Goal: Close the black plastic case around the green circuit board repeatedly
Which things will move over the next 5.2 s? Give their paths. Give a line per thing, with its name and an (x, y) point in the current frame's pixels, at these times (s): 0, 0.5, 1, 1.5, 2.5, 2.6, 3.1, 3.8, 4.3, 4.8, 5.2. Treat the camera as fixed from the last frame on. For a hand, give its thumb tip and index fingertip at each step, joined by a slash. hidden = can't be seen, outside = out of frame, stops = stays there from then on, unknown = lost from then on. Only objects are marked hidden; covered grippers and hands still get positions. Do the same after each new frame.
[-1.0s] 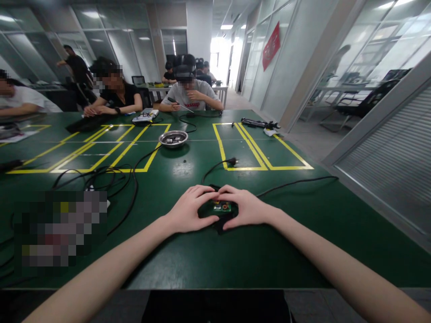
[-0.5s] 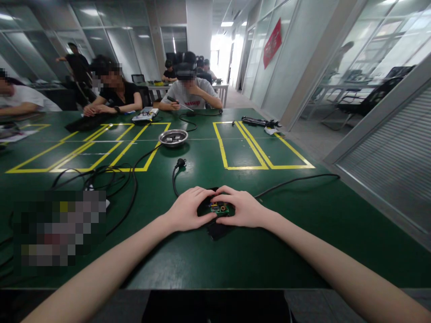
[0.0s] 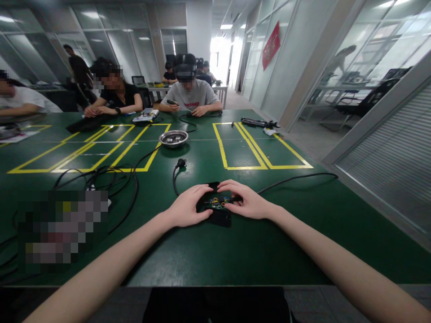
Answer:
green circuit board with black power cord: (218, 203) (214, 201) (214, 203) (211, 203) (213, 200) (214, 204) (213, 211) (212, 209) (213, 207) (212, 203) (212, 202)
black plastic case bottom half: (220, 218) (220, 219) (219, 219) (215, 214) (215, 214) (215, 214) (215, 214) (213, 213) (214, 211) (214, 208) (213, 207)
left hand: (210, 212)/(215, 192) (212, 214)/(214, 192) (211, 217)/(215, 196) (211, 208)/(213, 198) (198, 200)/(197, 202) (197, 204)/(195, 206) (194, 213)/(191, 214) (196, 209)/(194, 211) (198, 207)/(200, 209) (199, 203)/(199, 207) (198, 200)/(200, 201)
right hand: (225, 207)/(217, 197) (223, 201)/(220, 203) (223, 209)/(216, 204) (219, 207)/(214, 202) (230, 192)/(230, 199) (231, 194)/(233, 202) (230, 201)/(232, 208) (225, 202)/(234, 209) (225, 200)/(229, 206) (221, 196)/(230, 204) (222, 194)/(225, 199)

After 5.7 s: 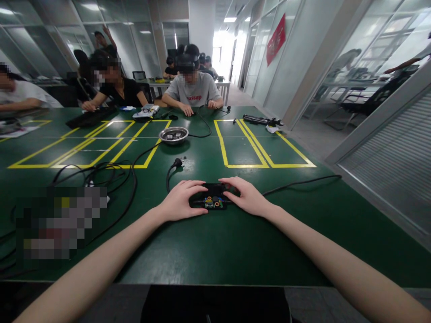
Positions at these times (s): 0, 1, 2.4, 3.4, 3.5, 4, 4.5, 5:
black plastic case top half: (213, 188) (214, 190) (214, 197) (214, 200) stops
left hand: (205, 212)/(209, 191) (206, 212)/(212, 183) (207, 211)/(208, 194) (207, 210)/(209, 200) (208, 208)/(208, 199) (210, 207)/(211, 198) (212, 209)/(212, 201) (216, 212)/(213, 200)
right hand: (225, 193)/(217, 184) (224, 190)/(221, 185) (226, 201)/(222, 197) (222, 210)/(219, 201) (223, 211)/(218, 201) (222, 206)/(212, 199) (220, 211)/(214, 201) (217, 213)/(215, 201)

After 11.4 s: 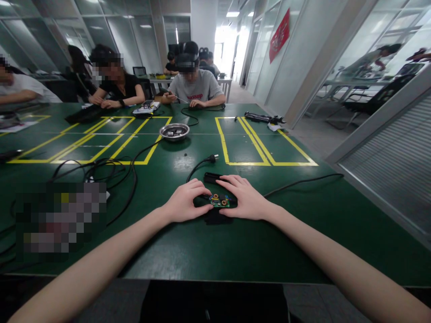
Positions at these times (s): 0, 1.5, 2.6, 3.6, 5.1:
black plastic case bottom half: (217, 218) (217, 214) (215, 213) (217, 212) (217, 207)
left hand: (212, 206)/(211, 199) (207, 199)/(206, 194) (205, 197)/(207, 194) (201, 195)/(202, 193) (203, 201)/(201, 205)
right hand: (220, 212)/(212, 183) (222, 208)/(215, 189) (223, 214)/(215, 187) (231, 195)/(232, 197) (228, 199)/(233, 203)

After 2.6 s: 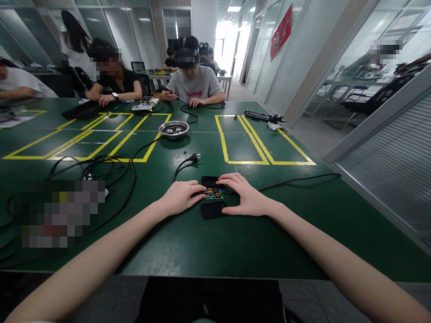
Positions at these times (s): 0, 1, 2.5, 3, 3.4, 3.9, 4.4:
left hand: (204, 195)/(206, 192) (200, 193)/(201, 191) (202, 199)/(200, 203) (202, 198)/(202, 202) (203, 198)/(202, 201) (203, 188)/(205, 186) (204, 189)/(206, 180)
right hand: (221, 211)/(214, 185) (230, 193)/(231, 195) (226, 197)/(232, 201) (225, 196)/(230, 201) (227, 196)/(229, 200) (226, 186)/(223, 183) (224, 192)/(220, 186)

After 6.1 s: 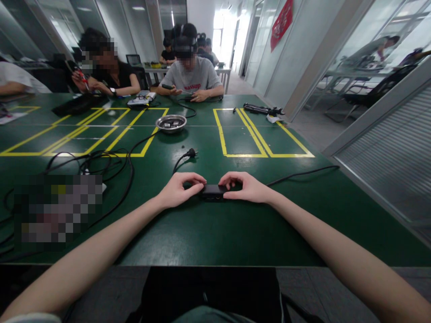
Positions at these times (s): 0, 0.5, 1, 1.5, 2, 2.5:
left hand: (204, 186)/(207, 186) (206, 201)/(209, 189) (209, 201)/(212, 187) (212, 198)/(209, 189) (215, 203)/(210, 192) (216, 198)/(204, 195)

